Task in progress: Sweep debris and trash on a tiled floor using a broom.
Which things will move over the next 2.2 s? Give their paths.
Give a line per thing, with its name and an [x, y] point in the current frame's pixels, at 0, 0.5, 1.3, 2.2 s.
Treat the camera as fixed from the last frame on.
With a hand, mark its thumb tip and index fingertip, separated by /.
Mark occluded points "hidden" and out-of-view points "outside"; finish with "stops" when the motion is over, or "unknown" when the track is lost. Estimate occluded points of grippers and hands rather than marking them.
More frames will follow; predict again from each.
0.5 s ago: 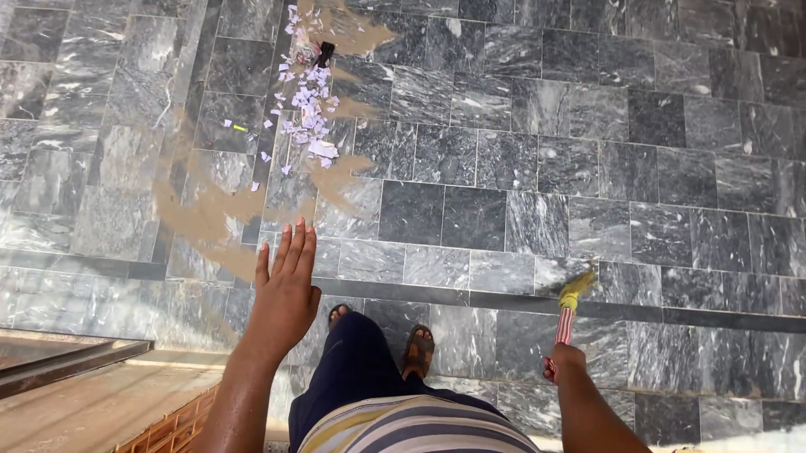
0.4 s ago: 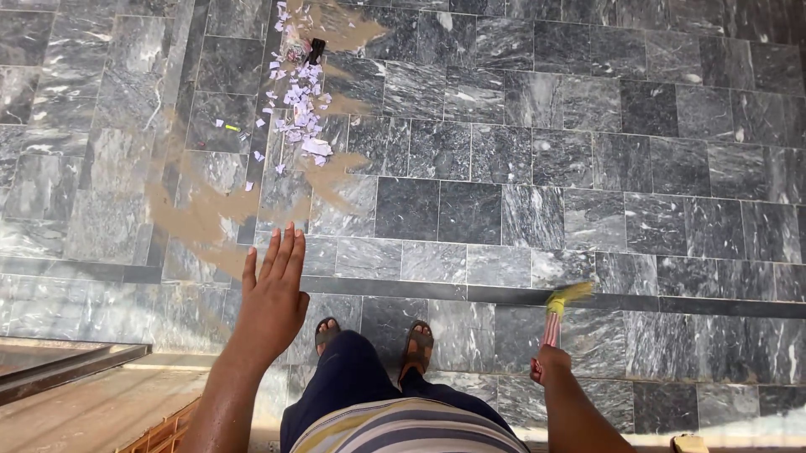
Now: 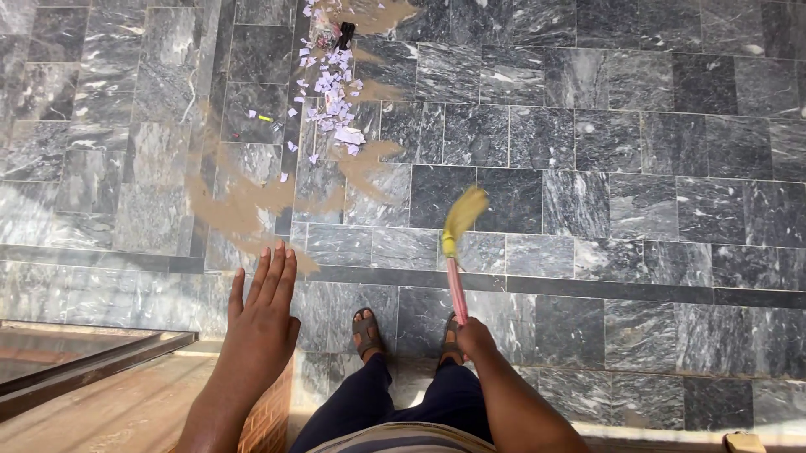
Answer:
broom with pink handle and yellow head: [451, 258] [328, 206] [425, 220] [475, 137]
left hand: [287, 319]/[288, 252] [210, 304]/[204, 236] [206, 261]/[195, 200] [251, 173]/[239, 104]
right hand: [459, 325]/[462, 329] [391, 279]/[400, 274] [428, 283]/[433, 285] [485, 216]/[494, 212]

